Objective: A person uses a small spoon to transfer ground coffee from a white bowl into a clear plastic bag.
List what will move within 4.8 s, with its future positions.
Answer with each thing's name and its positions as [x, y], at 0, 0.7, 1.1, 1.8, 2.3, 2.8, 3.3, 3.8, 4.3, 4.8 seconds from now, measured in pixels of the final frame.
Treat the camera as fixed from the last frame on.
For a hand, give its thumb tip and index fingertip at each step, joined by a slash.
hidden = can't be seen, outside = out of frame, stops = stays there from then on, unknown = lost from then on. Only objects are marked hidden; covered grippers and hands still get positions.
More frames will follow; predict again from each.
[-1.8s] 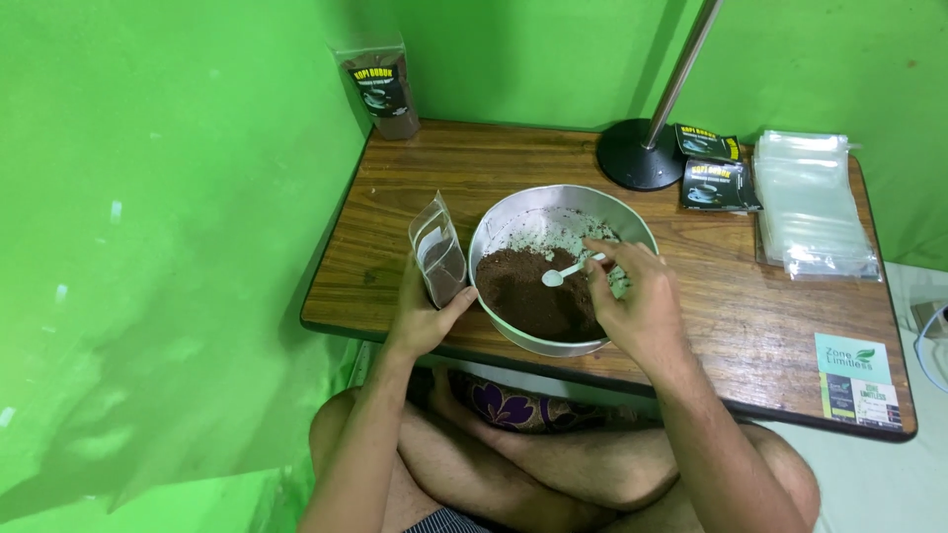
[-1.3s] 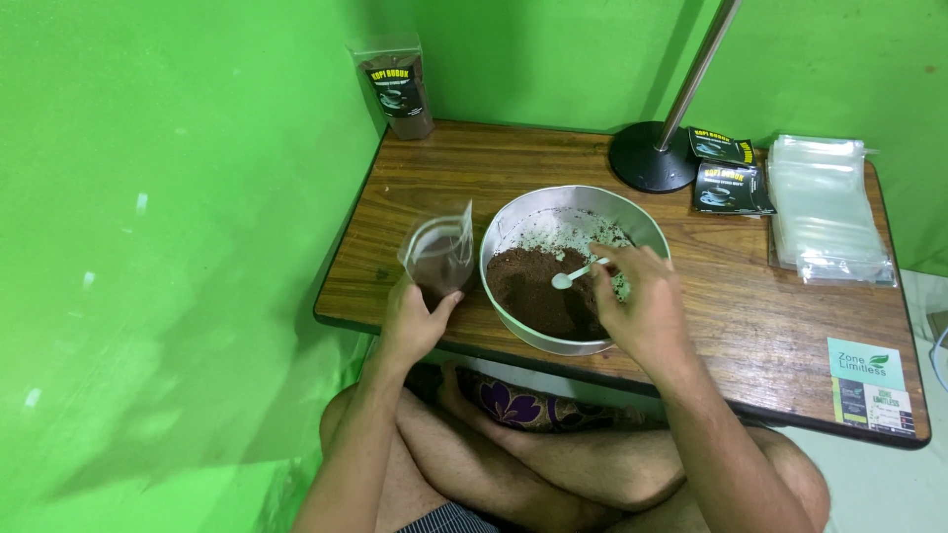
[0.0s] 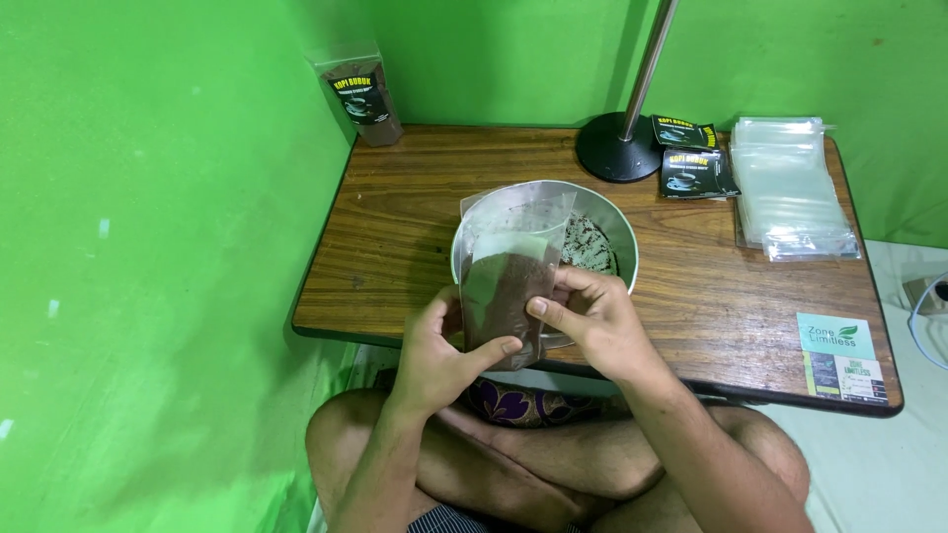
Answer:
clear plastic zip bag of ground coffee: [508, 286] [481, 296] [478, 295] [486, 291] [504, 324] [496, 321] [489, 318] [486, 321] stops
left hand: [521, 344]/[490, 300] [496, 337]/[480, 323] [494, 323]/[486, 298] [507, 348]/[483, 282] [506, 357]/[495, 291] [501, 352]/[478, 279] [502, 352]/[482, 285] [501, 355]/[481, 288] [492, 362]/[475, 294] [495, 361]/[472, 294]
right hand: [532, 310]/[523, 287] [558, 290]/[547, 236] [513, 343]/[521, 260] [511, 341]/[504, 305] [602, 274]/[530, 252] [515, 333]/[510, 303] [513, 308]/[503, 298] [521, 305]/[514, 295] [525, 308]/[515, 299] [516, 314]/[515, 299]

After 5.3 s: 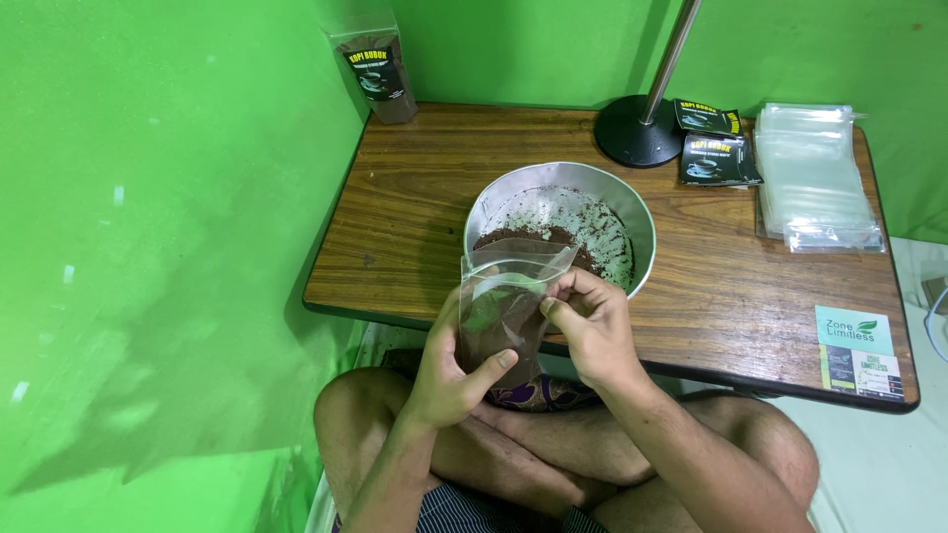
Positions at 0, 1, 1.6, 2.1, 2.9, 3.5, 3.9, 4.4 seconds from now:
clear plastic zip bag of ground coffee: [505, 314] [505, 313] [481, 330] [467, 352] [412, 314] [416, 313] [428, 323] [430, 318]
left hand: [524, 353]/[505, 280] [521, 349]/[504, 291] [478, 332]/[479, 306] [489, 351]/[476, 347] [452, 337]/[403, 270] [458, 343]/[409, 267] [475, 363]/[439, 287] [469, 358]/[423, 273]
right hand: [541, 303]/[541, 301] [540, 304]/[543, 297] [509, 323]/[502, 312] [492, 333]/[486, 334] [474, 312]/[442, 258] [461, 310]/[440, 274] [469, 307]/[457, 318] [506, 303]/[488, 246]

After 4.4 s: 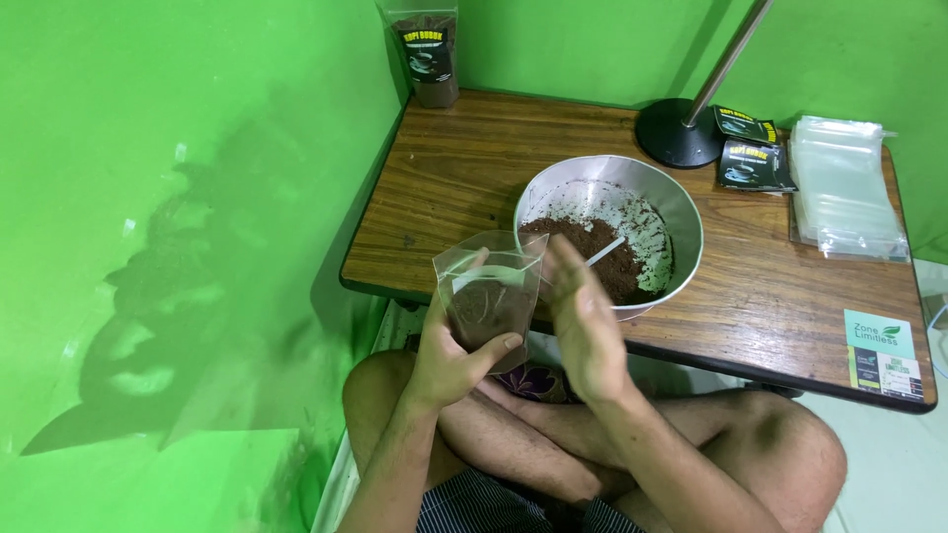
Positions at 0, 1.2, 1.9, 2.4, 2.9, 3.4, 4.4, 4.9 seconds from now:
clear plastic zip bag of ground coffee: [490, 302] [480, 298] [477, 253] [480, 248] [484, 237] [486, 225] [543, 240] [534, 236]
small white plastic spoon: [604, 252] [604, 252] [604, 252] [604, 252] [601, 255] [623, 237] [640, 210] [546, 222]
left hand: [527, 343]/[486, 258] [512, 324]/[471, 252] [495, 281]/[464, 248] [513, 274]/[470, 242] [533, 285]/[446, 218] [534, 254]/[492, 181] [580, 269]/[535, 203] [573, 265]/[524, 197]
right hand: [583, 288]/[551, 236] [567, 308]/[534, 234] [556, 276]/[573, 210] [609, 252]/[622, 205] [610, 263]/[608, 258] [651, 237]/[645, 237] [688, 197]/[673, 210] [579, 228]/[572, 235]

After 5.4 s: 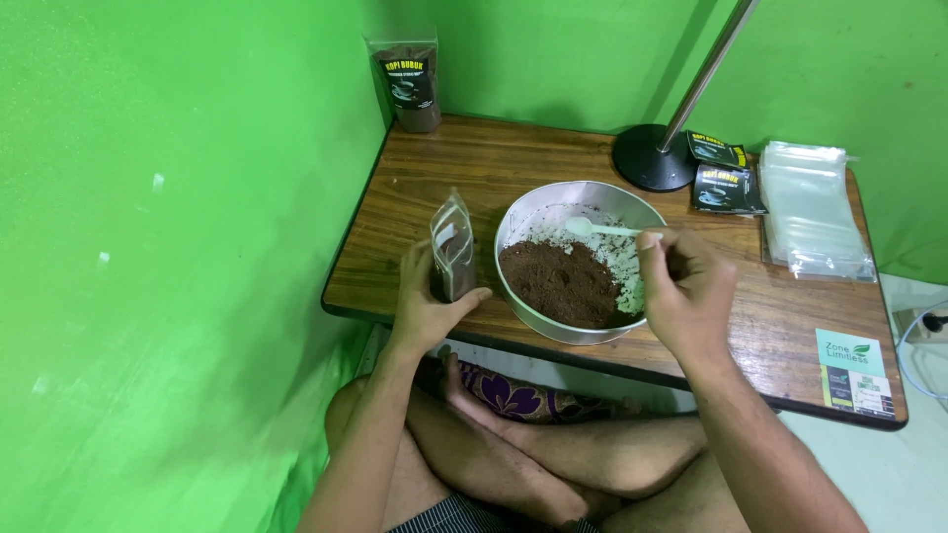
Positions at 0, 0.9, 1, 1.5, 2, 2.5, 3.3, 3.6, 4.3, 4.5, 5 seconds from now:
clear plastic zip bag of ground coffee: [453, 252] [455, 256] [457, 257] [472, 261] [507, 258] [522, 266] [514, 261] [474, 267] [473, 261] [465, 251] [477, 253]
small white plastic spoon: [607, 230] [591, 256] [595, 256] [573, 264] [611, 255] [611, 258] [597, 243] [622, 247] [593, 266] [618, 266] [580, 259]
left hand: [488, 292]/[452, 240] [490, 289]/[448, 256] [500, 290]/[444, 253] [510, 303]/[484, 219] [549, 305]/[501, 215] [557, 305]/[520, 219] [554, 301]/[510, 217] [481, 267]/[485, 212] [487, 283]/[477, 254] [484, 271]/[469, 248] [508, 284]/[475, 252]
right hand: [651, 239]/[639, 244] [613, 264]/[607, 267] [618, 262]/[610, 265] [596, 257]/[587, 270] [634, 247]/[623, 261] [641, 250]/[628, 262] [634, 238]/[613, 251] [662, 239]/[644, 247] [614, 273]/[611, 275] [626, 253]/[627, 258] [605, 275]/[606, 273]

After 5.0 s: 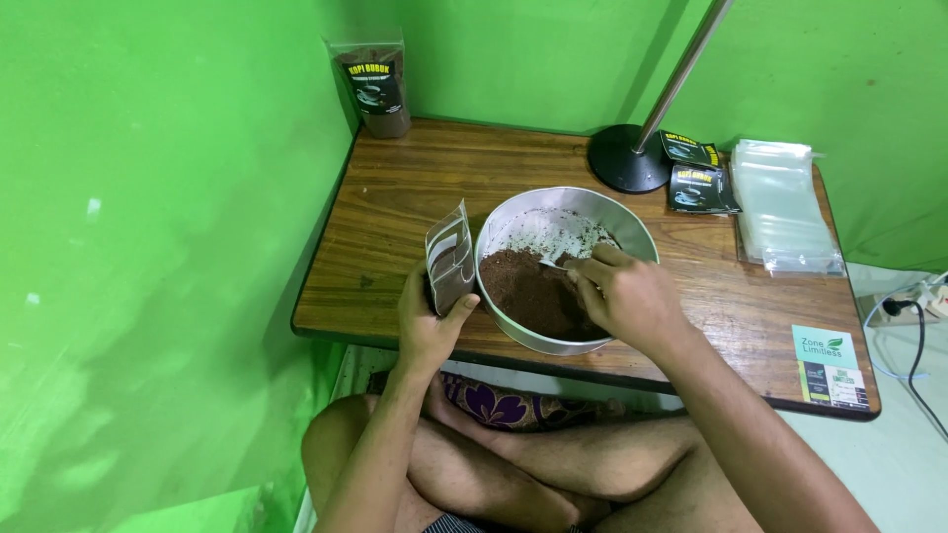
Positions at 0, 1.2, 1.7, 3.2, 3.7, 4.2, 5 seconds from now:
small white plastic spoon: [555, 266] [587, 274] hidden hidden [587, 278] stops
left hand: [483, 294]/[448, 262] [485, 298]/[445, 265] [487, 300]/[445, 269] [489, 297]/[452, 269] [492, 298]/[456, 270] [488, 298]/[454, 273] [507, 311]/[459, 254]
right hand: [581, 278]/[581, 276] [592, 275]/[593, 273] [624, 264]/[624, 265] [635, 274]/[637, 275] [600, 292]/[599, 290] [612, 284]/[604, 282] [623, 275]/[611, 282]

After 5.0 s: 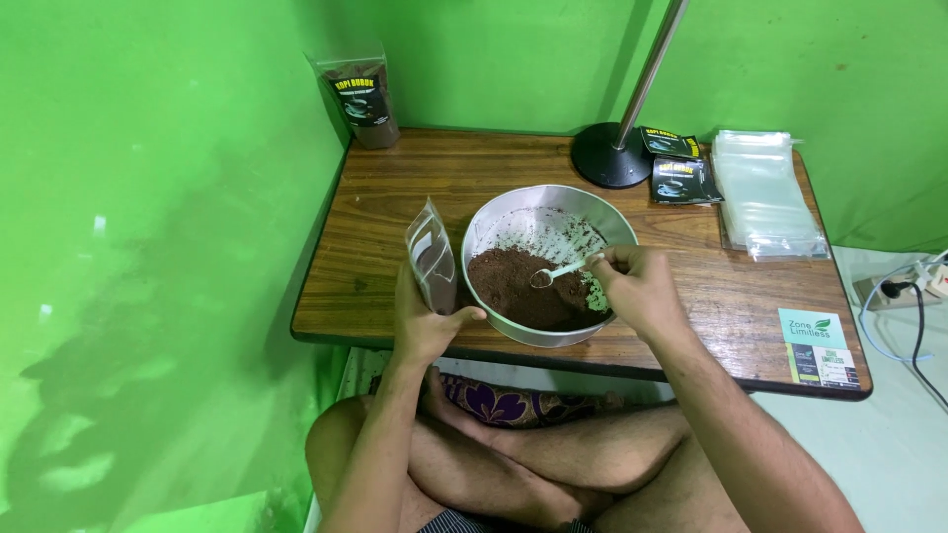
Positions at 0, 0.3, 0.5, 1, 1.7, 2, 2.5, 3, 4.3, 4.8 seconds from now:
clear plastic zip bag of ground coffee: [432, 261] [435, 261] [447, 257] [485, 283] [420, 260] stops
small white plastic spoon: [564, 269] [573, 259] [574, 249] [525, 257] [576, 278] [556, 287] [551, 280] [552, 275] [557, 266] [569, 253]
left hand: [489, 306]/[441, 253] [473, 322]/[428, 212] [493, 317]/[455, 229] [526, 323]/[482, 240] [472, 289]/[420, 230] [473, 296]/[422, 241] [472, 302]/[421, 243] [474, 301]/[423, 243] [468, 306]/[415, 241] [472, 299]/[420, 212]
right hand: [600, 267]/[589, 274] [616, 255]/[605, 267] [620, 242]/[607, 248] [565, 258]/[546, 258] [602, 272]/[598, 273] [576, 279]/[576, 283] [574, 276]/[568, 278] [574, 270]/[568, 274] [589, 250]/[581, 268] [607, 234]/[597, 252]

